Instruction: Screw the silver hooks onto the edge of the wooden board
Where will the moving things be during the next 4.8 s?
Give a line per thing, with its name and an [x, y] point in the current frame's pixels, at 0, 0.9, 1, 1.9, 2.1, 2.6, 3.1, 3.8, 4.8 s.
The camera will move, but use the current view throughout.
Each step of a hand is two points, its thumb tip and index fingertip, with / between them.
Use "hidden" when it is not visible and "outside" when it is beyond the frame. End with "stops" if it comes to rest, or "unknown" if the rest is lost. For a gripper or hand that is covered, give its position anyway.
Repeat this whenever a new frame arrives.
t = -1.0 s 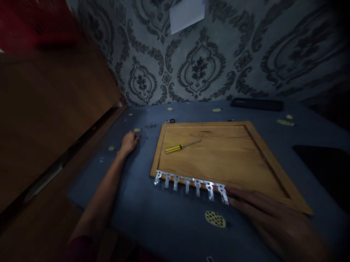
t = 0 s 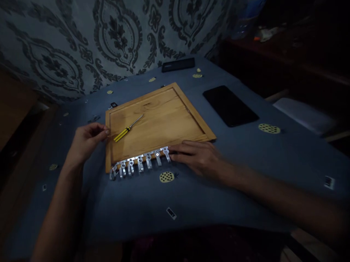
small metal screw: [111, 135] [156, 145] hidden hidden hidden hidden hidden [163, 146] [166, 149]
left hand: [112, 132]/[108, 132] [154, 145]/[156, 144] [167, 154]/[165, 147] [172, 165]/[166, 154] [171, 164]/[166, 154] [126, 132]/[127, 134] [136, 141]/[139, 144] [160, 143]/[161, 147] [164, 148]/[167, 151]

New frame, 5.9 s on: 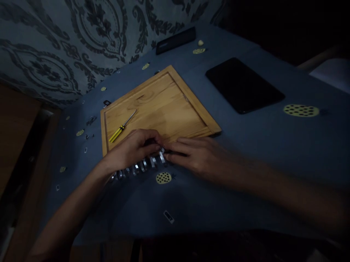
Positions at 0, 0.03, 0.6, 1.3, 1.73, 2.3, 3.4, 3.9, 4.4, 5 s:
yellow-handled screwdriver: [122, 127] [122, 127] [122, 127] [122, 127] [122, 127] [115, 127] [122, 139] [131, 138] stops
left hand: [159, 147]/[161, 150] [160, 147]/[161, 149] [159, 149]/[154, 145] [154, 150]/[154, 143] [111, 125]/[115, 124] [113, 132]/[110, 136] [126, 127]/[122, 127] [137, 131]/[132, 127] [139, 132]/[134, 127] [140, 137]/[137, 128]

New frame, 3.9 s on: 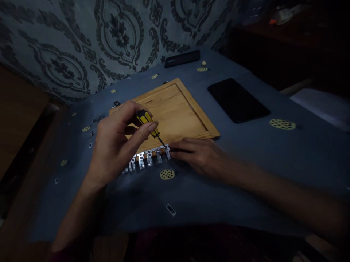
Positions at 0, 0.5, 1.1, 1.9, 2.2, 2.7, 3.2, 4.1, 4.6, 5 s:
yellow-handled screwdriver: [152, 130] [153, 130] [155, 129] [155, 130] [155, 129] [152, 128] [154, 128] [154, 127] [146, 124] [153, 127]
left hand: [157, 124]/[153, 121] [159, 126]/[156, 121] [160, 129]/[159, 121] [160, 129]/[159, 120] [156, 127]/[161, 112] [161, 125]/[161, 109] [164, 125]/[159, 108] [163, 122]/[157, 107] [147, 118]/[146, 100] [155, 125]/[160, 109]

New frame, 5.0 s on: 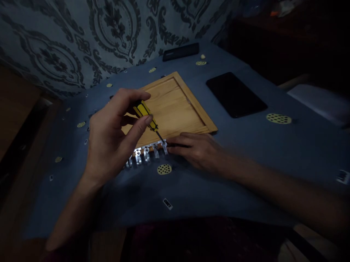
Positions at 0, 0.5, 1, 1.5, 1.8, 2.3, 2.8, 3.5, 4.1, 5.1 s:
yellow-handled screwdriver: [149, 120] [151, 121] [150, 121] [149, 119] [150, 120] [149, 118] [143, 117] [149, 120] stops
left hand: [152, 118]/[156, 100] [152, 118]/[158, 101] [153, 115]/[159, 101] [154, 117]/[154, 97] [157, 117]/[155, 99] [152, 119]/[153, 99] [147, 116]/[147, 93] [152, 120]/[154, 100] stops

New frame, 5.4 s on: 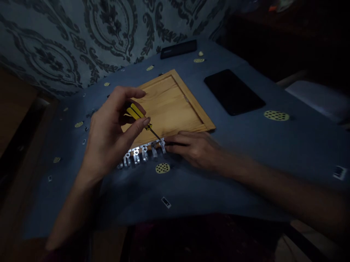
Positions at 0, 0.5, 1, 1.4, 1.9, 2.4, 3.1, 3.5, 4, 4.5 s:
left hand: [155, 118]/[147, 98] [150, 117]/[143, 96] [156, 119]/[148, 101] [158, 118]/[151, 101] [154, 120]/[151, 102] [153, 115]/[151, 103] [152, 117]/[146, 106] [149, 119]/[146, 102] [143, 118]/[144, 101] [147, 120]/[148, 104]

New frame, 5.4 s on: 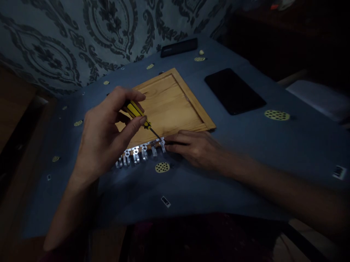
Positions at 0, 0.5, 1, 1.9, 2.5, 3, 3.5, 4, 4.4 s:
left hand: [146, 118]/[147, 103] [144, 118]/[147, 103] [144, 119]/[148, 102] [154, 116]/[151, 102] [152, 119]/[150, 101] [159, 120]/[152, 104] [153, 121]/[151, 103] [153, 121]/[152, 103] [149, 119]/[149, 99]

